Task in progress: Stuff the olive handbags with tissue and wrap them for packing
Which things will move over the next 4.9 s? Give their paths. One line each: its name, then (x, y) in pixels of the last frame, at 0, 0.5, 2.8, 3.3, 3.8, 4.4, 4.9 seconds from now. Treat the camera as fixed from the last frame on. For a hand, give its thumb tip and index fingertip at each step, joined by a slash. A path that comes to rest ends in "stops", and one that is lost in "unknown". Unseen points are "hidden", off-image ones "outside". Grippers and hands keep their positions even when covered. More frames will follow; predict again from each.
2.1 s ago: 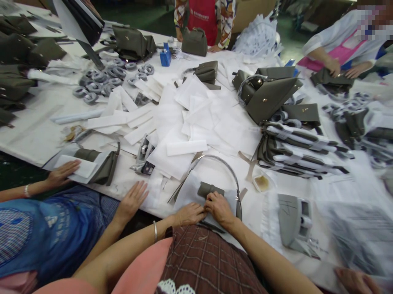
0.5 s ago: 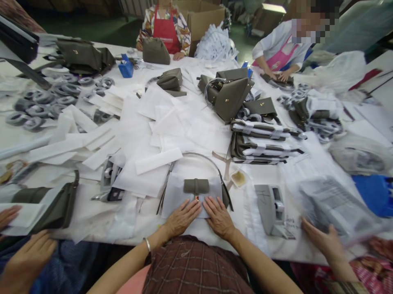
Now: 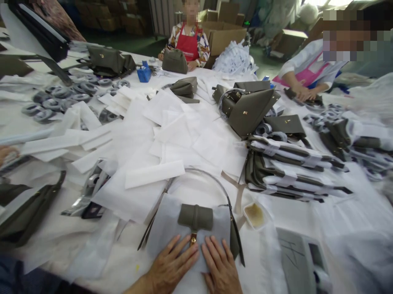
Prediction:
olive handbag with gold clasp and tissue under its flap: (194, 229) (194, 229) (194, 229) (194, 229) (194, 229) (192, 239) (188, 227)
rolled white tissue tube: hidden hidden hidden hidden outside outside (164, 288)

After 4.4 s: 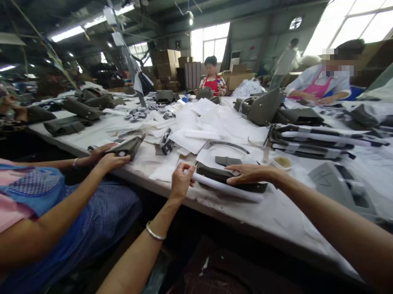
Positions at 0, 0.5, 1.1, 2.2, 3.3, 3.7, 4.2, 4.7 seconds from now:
olive handbag with gold clasp and tissue under its flap: (228, 169) (224, 166) (225, 168) (231, 162) (219, 159) (216, 161) (220, 174) (221, 174)
rolled white tissue tube: (226, 189) (221, 177) (238, 177) hidden (247, 155) (248, 166) hidden hidden
left hand: (195, 166)/(191, 169) (195, 172)/(193, 175) (218, 177)/(223, 175) (219, 168)/(232, 161) (205, 168)/(207, 157) (203, 172)/(208, 164) (214, 183)/(221, 176) (212, 182)/(221, 179)
right hand: (228, 181)/(225, 168) (233, 185)/(224, 169) (236, 179)/(224, 175) (243, 170)/(234, 157) (277, 166)/(276, 166) (279, 165)/(279, 168) (224, 199)/(223, 187) (294, 191)/(292, 192)

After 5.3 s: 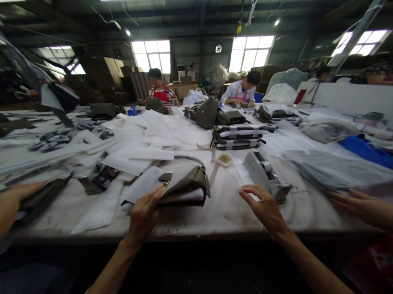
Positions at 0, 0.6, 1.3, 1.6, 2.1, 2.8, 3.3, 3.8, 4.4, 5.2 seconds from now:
olive handbag with gold clasp and tissue under its flap: (171, 186) (169, 180) (177, 188) (180, 192) (181, 189) (181, 190) (181, 190) (181, 190) (181, 190) (179, 187)
rolled white tissue tube: (181, 197) (174, 186) (188, 199) (191, 213) (178, 221) stops
long thin white wrapping strip: (244, 181) (205, 218) (199, 220) (201, 225) (198, 221) (200, 227) (204, 193) (207, 183) (204, 182) (203, 185)
left hand: (155, 203)/(165, 189) (157, 196)/(154, 185) (157, 207)/(168, 192) (171, 210)/(180, 202) (181, 208)/(188, 199) (197, 205)/(187, 206) (199, 196)/(200, 182) (202, 195)/(201, 184) (207, 206)/(203, 187) (192, 194)/(196, 188)
right hand: (241, 192)/(240, 193) (218, 194)/(222, 183) (201, 170)/(198, 167) (222, 166)/(219, 165) (187, 162)/(184, 164) (200, 188)/(196, 180) (199, 178)/(197, 180) (202, 164)/(199, 164) (193, 171)/(195, 170) (201, 161)/(206, 164)

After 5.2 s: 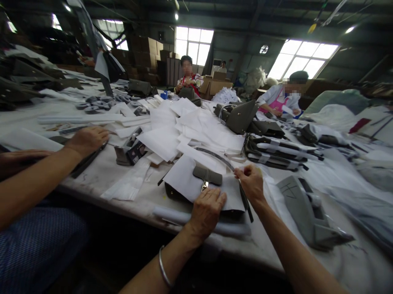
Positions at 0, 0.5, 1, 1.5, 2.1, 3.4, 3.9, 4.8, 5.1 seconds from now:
rolled white tissue tube: (200, 222) (200, 222) (200, 222) (200, 222) (200, 222) (190, 205) (182, 203) (189, 199) (181, 197)
left hand: (221, 200)/(226, 195) (224, 204)/(227, 197) (220, 203)/(227, 197) (219, 203)/(227, 196) (220, 213)/(229, 200) (203, 209)/(209, 205) (192, 201)/(196, 197) (199, 203)/(199, 198) (192, 198)/(192, 194)
right hand: (236, 167)/(241, 172) (232, 206)/(232, 200) (241, 182)/(250, 167) (250, 177)/(252, 178) (226, 191)/(228, 195) stops

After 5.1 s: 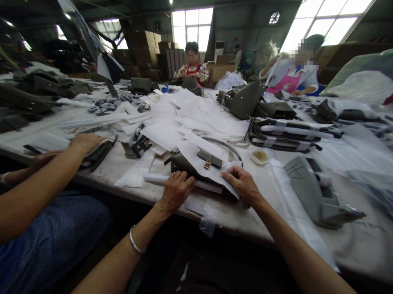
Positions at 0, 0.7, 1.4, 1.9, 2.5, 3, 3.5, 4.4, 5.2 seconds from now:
long thin white wrapping strip: (227, 171) (228, 174) (228, 175) (227, 175) (230, 174) (227, 176) (226, 178) (221, 192) (218, 209)
left hand: (193, 183)/(192, 179) (188, 184)/(191, 180) (201, 186)/(200, 183) (201, 187)/(202, 184) (204, 188)/(208, 186) (210, 190)/(211, 187) (214, 190)/(221, 183) (217, 194)/(226, 190) (216, 196)/(225, 192)
right hand: (223, 173)/(226, 178) (223, 173)/(226, 178) (221, 184)/(222, 180) (221, 192)/(219, 178) (224, 183)/(219, 177) (219, 190)/(216, 181) (222, 195)/(219, 185) (222, 228)/(211, 214) (222, 213)/(219, 218)

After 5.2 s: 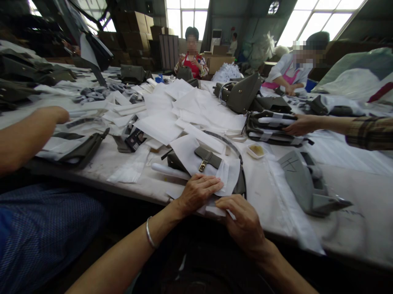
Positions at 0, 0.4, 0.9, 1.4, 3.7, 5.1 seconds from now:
long thin white wrapping strip: (217, 203) (216, 187) (222, 178) (221, 177) (228, 175) (227, 175)
left hand: (215, 189)/(223, 185) (220, 201)/(218, 189) (215, 181)/(213, 187) (219, 185)/(217, 186) (223, 195)/(225, 187) (224, 195)/(225, 187)
right hand: (222, 206)/(218, 211) (219, 188)/(217, 194) (223, 171)/(229, 178) (220, 174)/(223, 179) unknown

